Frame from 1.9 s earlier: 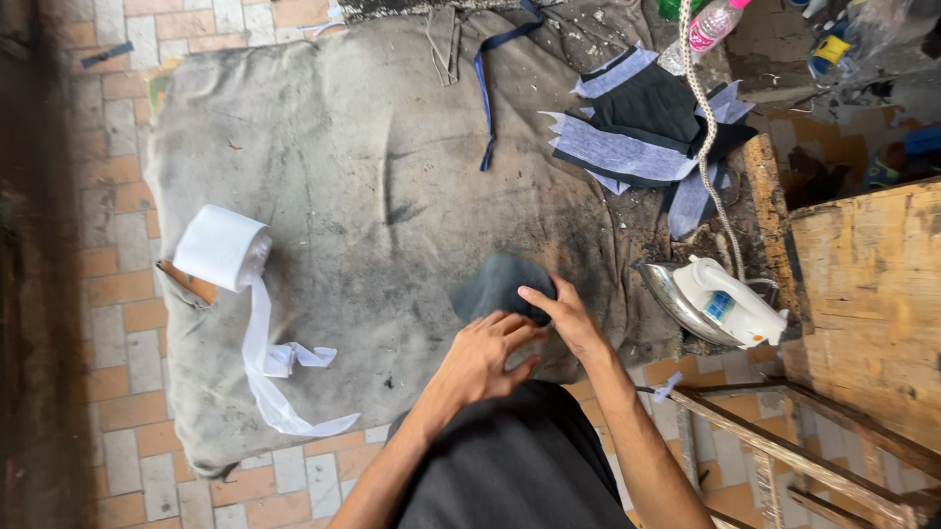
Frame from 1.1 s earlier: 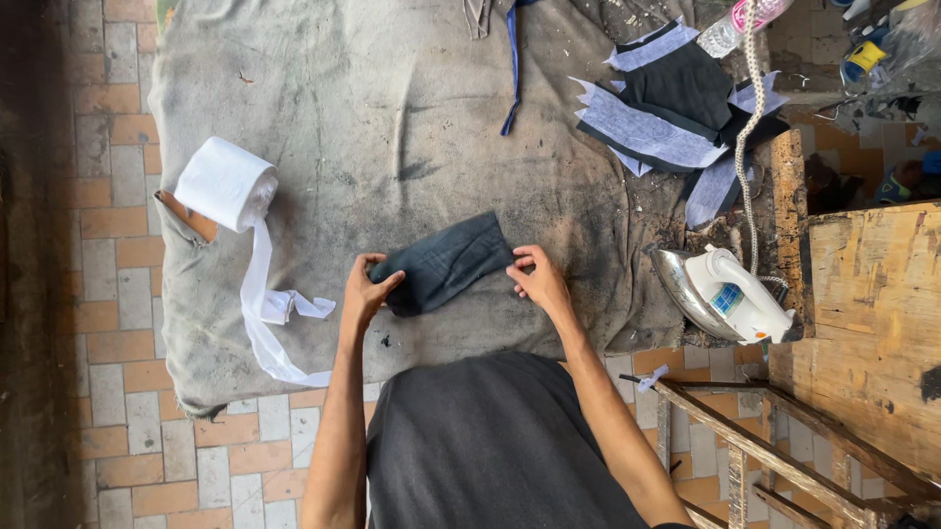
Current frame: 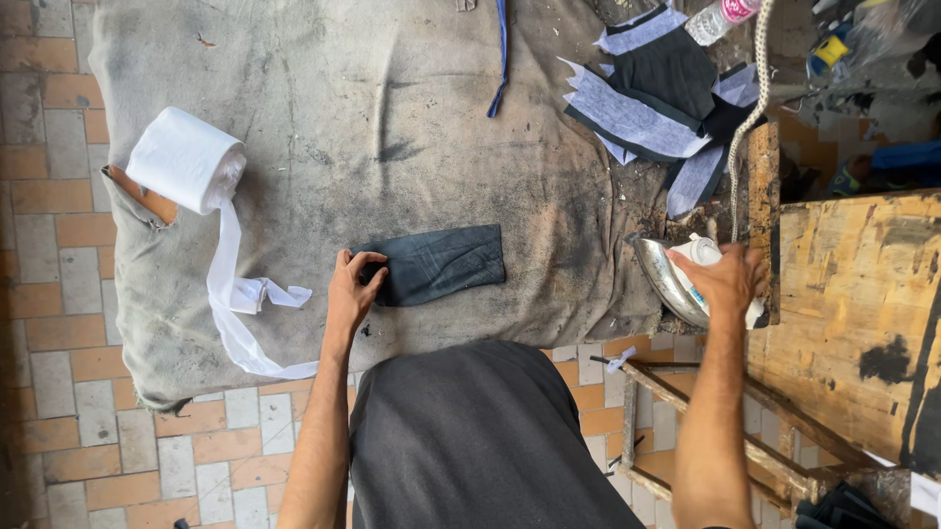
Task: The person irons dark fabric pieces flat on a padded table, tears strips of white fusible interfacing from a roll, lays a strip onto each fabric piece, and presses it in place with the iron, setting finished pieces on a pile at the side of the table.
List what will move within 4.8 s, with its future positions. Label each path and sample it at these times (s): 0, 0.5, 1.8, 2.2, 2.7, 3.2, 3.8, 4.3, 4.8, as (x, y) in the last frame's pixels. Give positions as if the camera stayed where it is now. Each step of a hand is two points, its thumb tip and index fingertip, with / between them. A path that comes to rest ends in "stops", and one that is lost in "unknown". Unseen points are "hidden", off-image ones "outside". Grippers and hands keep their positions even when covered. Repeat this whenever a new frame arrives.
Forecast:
white electric iron: (695, 282) (537, 281) (535, 303) (618, 312) (702, 274) stops
white interfacing strip: (241, 347) (241, 347) (241, 347) (241, 347) (241, 347) (237, 351) (403, 287) (438, 289) (463, 305)
left hand: (386, 270)/(381, 258) (387, 265)/(386, 252) (383, 271)/(384, 257) (384, 271)/(385, 257) (335, 304)/(330, 279) (263, 350)/(219, 351) (441, 336)/(425, 310) (386, 297)/(392, 264) (428, 317)/(430, 298)
right hand: (673, 256)/(723, 245) (520, 296)/(529, 269) (517, 306)/(534, 296) (601, 296)/(620, 302) (689, 256)/(712, 256) (682, 255)/(718, 241) (413, 291)/(407, 295) (482, 300)/(470, 285) (479, 323)/(477, 267)

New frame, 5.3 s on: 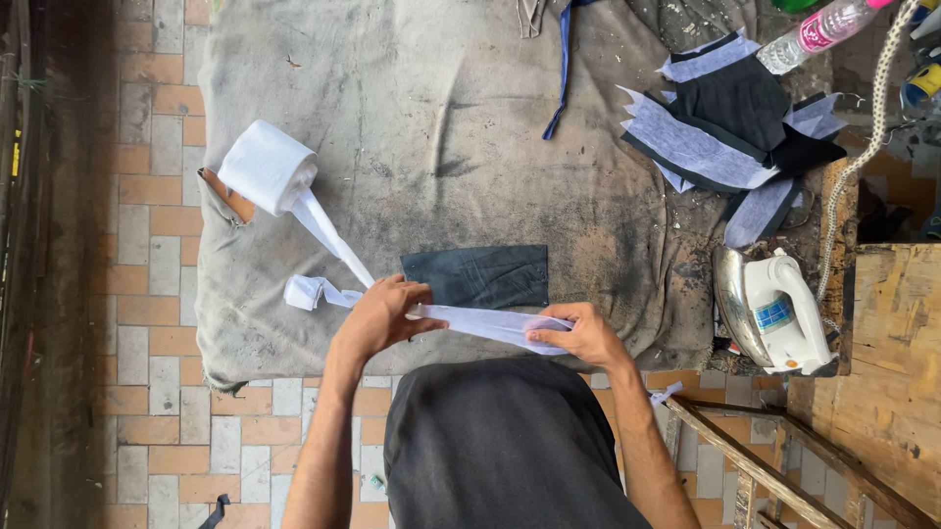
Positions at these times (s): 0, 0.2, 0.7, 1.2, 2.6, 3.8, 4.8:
white interfacing strip: (491, 325) (495, 338) (483, 289) (470, 293) (472, 284) stops
left hand: (446, 326)/(425, 306) (437, 353)/(413, 345) (428, 291)/(412, 284) (391, 297)/(373, 300) (391, 278)/(374, 277) (398, 274)/(387, 256) (392, 278)/(391, 255)
right hand: (531, 339)/(531, 329) (552, 337)/(546, 331) (538, 287)/(545, 269) (544, 283)/(553, 266) (545, 297)/(537, 264) (546, 292)/(537, 257) (543, 292)/(537, 255)

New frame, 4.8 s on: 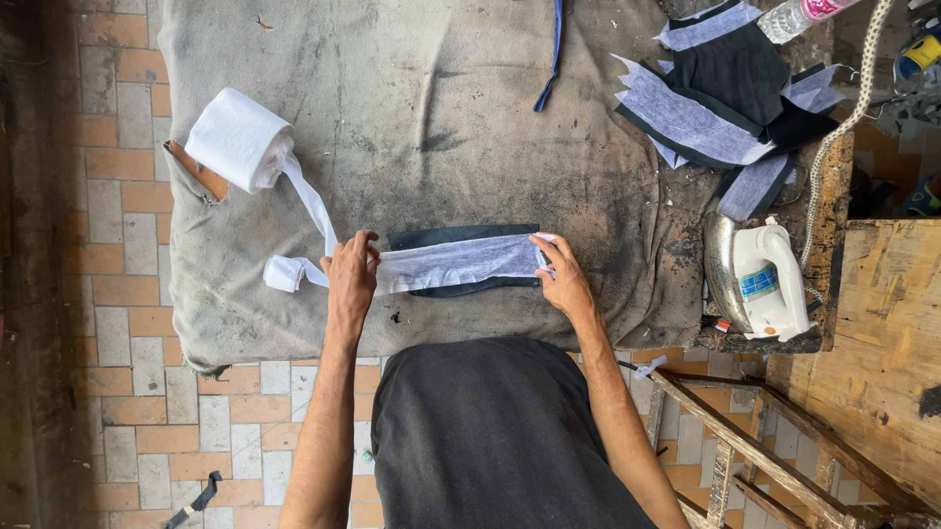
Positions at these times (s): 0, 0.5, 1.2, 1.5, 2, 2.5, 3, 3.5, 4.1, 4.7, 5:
left hand: (377, 257)/(376, 232) (387, 260)/(381, 249) (387, 264)/(384, 238) (400, 251)/(388, 245) (396, 246)/(379, 243) (396, 247)/(375, 243) (415, 286)/(405, 254) (401, 298)/(399, 250) stops
right hand: (533, 270)/(527, 233) (535, 270)/(528, 232) (535, 270)/(528, 233) (537, 270)/(529, 233) (536, 270)/(528, 234) (538, 271)/(529, 234) (541, 273)/(531, 239) (545, 272)/(538, 232) (517, 267)/(511, 246) (655, 245)/(671, 216) (746, 253)/(794, 252)

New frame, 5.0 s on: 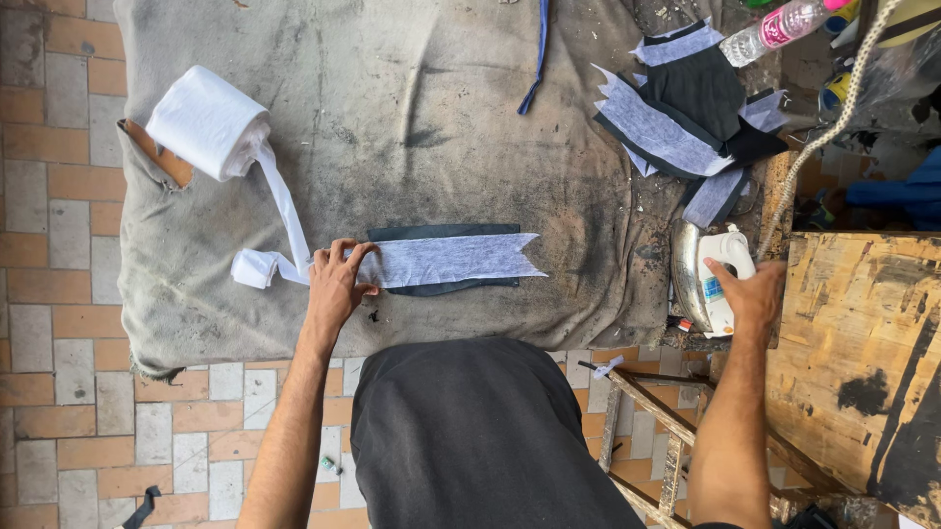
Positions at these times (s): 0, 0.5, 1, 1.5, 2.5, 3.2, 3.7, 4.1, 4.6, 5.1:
white electric iron: (715, 279) (628, 290) (505, 265) (501, 259) (504, 260) (467, 266) (422, 260) (421, 263) (429, 261) (441, 279)
white interfacing strip: (448, 260) (448, 261) (422, 263) (412, 266) (416, 270) (396, 266) (392, 274) (410, 286) (386, 274) (392, 271)
left hand: (377, 295)/(376, 247) (382, 295)/(377, 246) (378, 296)/(374, 254) (362, 285)/(357, 248) (368, 290)/(362, 254) (363, 277)/(355, 242) (371, 289)/(364, 250) (386, 299)/(378, 261) (371, 288)/(361, 248) (359, 281)/(356, 249)
right hand: (705, 260)/(746, 261) (627, 284)/(646, 275) (499, 282)/(513, 264) (492, 284)/(506, 268) (490, 287)/(520, 277) (464, 276)/(485, 255) (433, 286)/(445, 273) (438, 293)/(444, 289) (438, 290)/(449, 273) (439, 261)/(467, 272)

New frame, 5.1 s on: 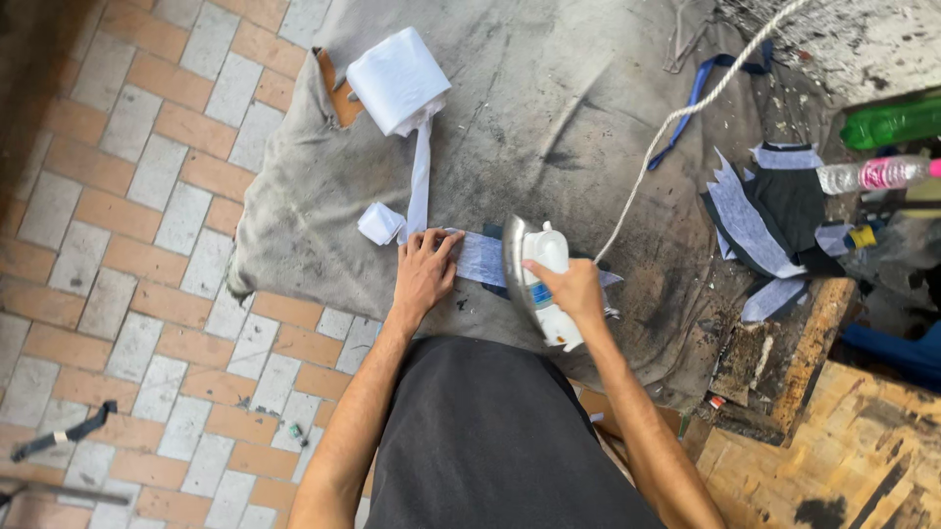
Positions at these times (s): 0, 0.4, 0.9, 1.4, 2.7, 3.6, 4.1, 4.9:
white electric iron: (541, 282) (510, 279) (511, 258) (512, 256) (525, 265) (537, 266) (557, 277) (647, 313)
white interfacing strip: (484, 260) (546, 249) (543, 233) (554, 231) (481, 252) (638, 292) stops
left hand: (454, 258)/(465, 229) (449, 273)/(460, 235) (453, 280)/(456, 246) (451, 278)/(452, 247) (443, 246)/(448, 221) (375, 282)/(394, 244) (459, 330)/(480, 290) (474, 295)/(488, 264)
right hand: (530, 266)/(547, 285) (495, 286)/(512, 310) (495, 286)/(504, 295) (490, 285)/(501, 300) (501, 291)/(526, 278) (494, 294)/(513, 285) (490, 284)/(517, 268) (579, 310)/(604, 298)

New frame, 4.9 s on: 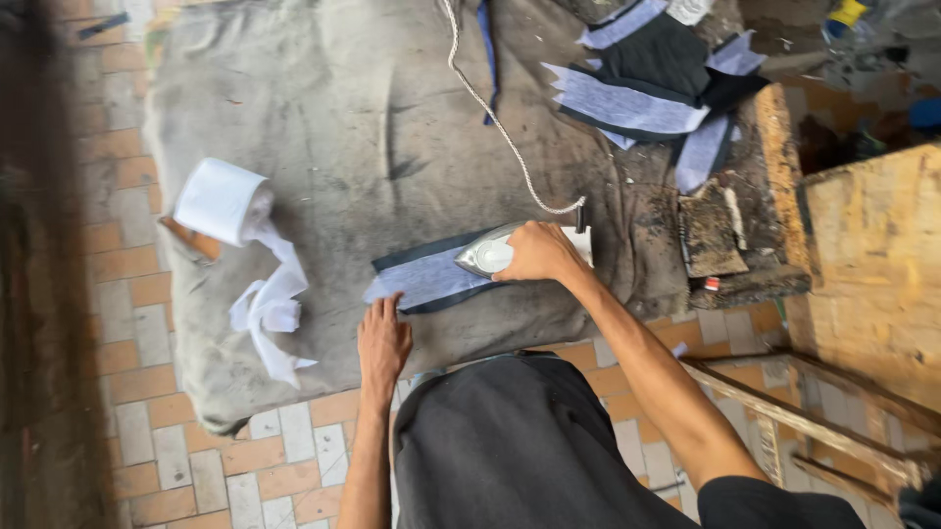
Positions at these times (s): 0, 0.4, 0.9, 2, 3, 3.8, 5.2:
dark fabric piece: (444, 273) (444, 273) (444, 273) (459, 266) (461, 295) (505, 290) (740, 166)
white electric iron: (523, 251) (535, 258) (532, 260) (516, 276) (608, 263) (717, 251) (717, 251)
white interfacing strip: (435, 275) (435, 275) (435, 275) (468, 274) (488, 298) (521, 294) (735, 170)
left hand: (404, 322)/(401, 288) (413, 305)/(410, 270) (414, 313)/(413, 277) (414, 276)/(401, 261) (412, 333)/(400, 318) (488, 263)/(484, 238) unknown
right hand: (496, 279)/(518, 254) (510, 280)/(522, 261) (513, 280)/(534, 262) (477, 295)/(490, 279) (588, 292)/(598, 264) (526, 286)/(505, 255) outside

